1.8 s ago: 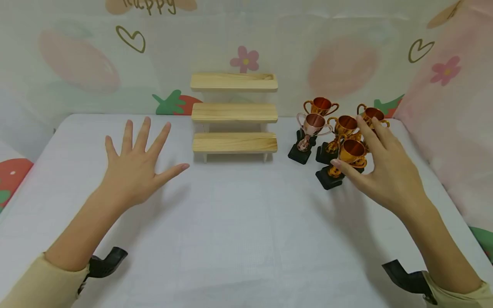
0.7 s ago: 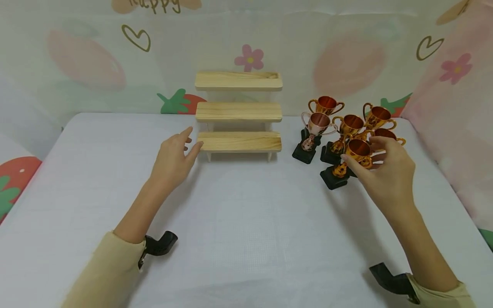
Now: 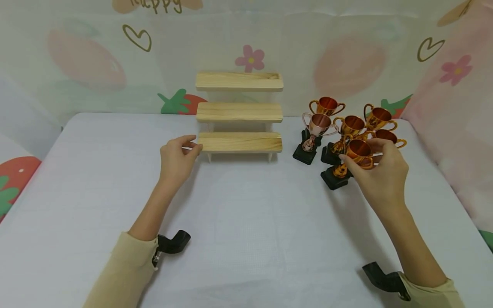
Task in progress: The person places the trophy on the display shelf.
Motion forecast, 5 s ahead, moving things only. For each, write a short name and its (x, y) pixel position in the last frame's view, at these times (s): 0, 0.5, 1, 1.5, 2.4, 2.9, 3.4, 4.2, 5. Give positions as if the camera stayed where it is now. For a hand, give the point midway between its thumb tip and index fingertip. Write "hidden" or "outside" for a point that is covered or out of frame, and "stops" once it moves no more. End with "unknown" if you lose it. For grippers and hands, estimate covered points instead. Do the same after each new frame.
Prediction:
gold trophy with black base: (349, 163) (347, 162) (341, 158) (332, 152) (312, 135) (300, 126) (280, 109) (260, 91) (243, 65)
right hand: (344, 150) (344, 149) (338, 145) (328, 139) (310, 124) (298, 114) (280, 97) (257, 77) (241, 50)

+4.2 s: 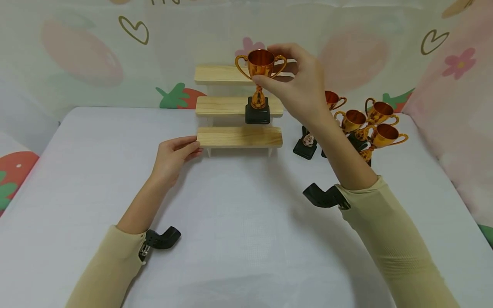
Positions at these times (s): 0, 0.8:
gold trophy with black base: (260, 86) (242, 59)
right hand: (257, 71) (241, 43)

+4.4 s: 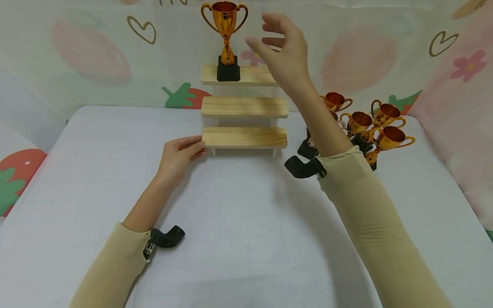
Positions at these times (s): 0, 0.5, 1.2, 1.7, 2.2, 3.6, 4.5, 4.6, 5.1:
right hand: (252, 38) (251, 59) (264, 84) (274, 97) (275, 104) (313, 98) (316, 107) (314, 110) (308, 116)

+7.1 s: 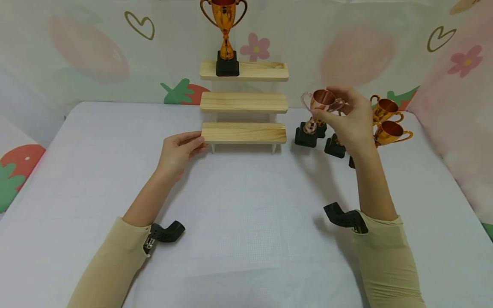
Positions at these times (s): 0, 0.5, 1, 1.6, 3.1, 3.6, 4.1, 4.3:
pale rose trophy with black base: (314, 117) (314, 114) (313, 109) (306, 97) (285, 52) (278, 42) (270, 36) (269, 36)
right hand: (312, 103) (312, 99) (311, 94) (303, 82) (283, 33) (274, 23) (267, 18) (265, 18)

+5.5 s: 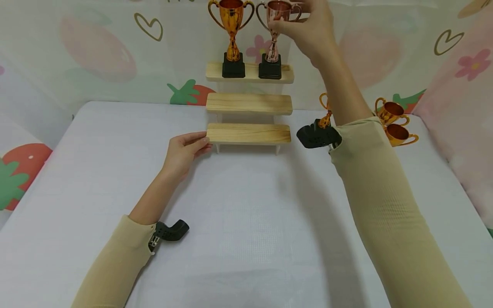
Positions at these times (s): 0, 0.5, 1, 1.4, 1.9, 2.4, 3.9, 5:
right hand: (274, 21) (291, 29) (299, 45) (301, 59) (301, 75) (302, 88) (338, 80) (326, 97)

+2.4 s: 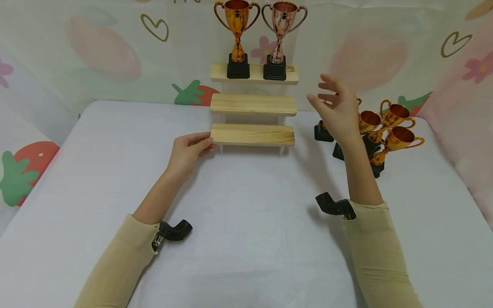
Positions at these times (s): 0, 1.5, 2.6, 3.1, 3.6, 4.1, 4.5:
right hand: (307, 90) (343, 82) (331, 98) (328, 101) (328, 101) (330, 96) (328, 93)

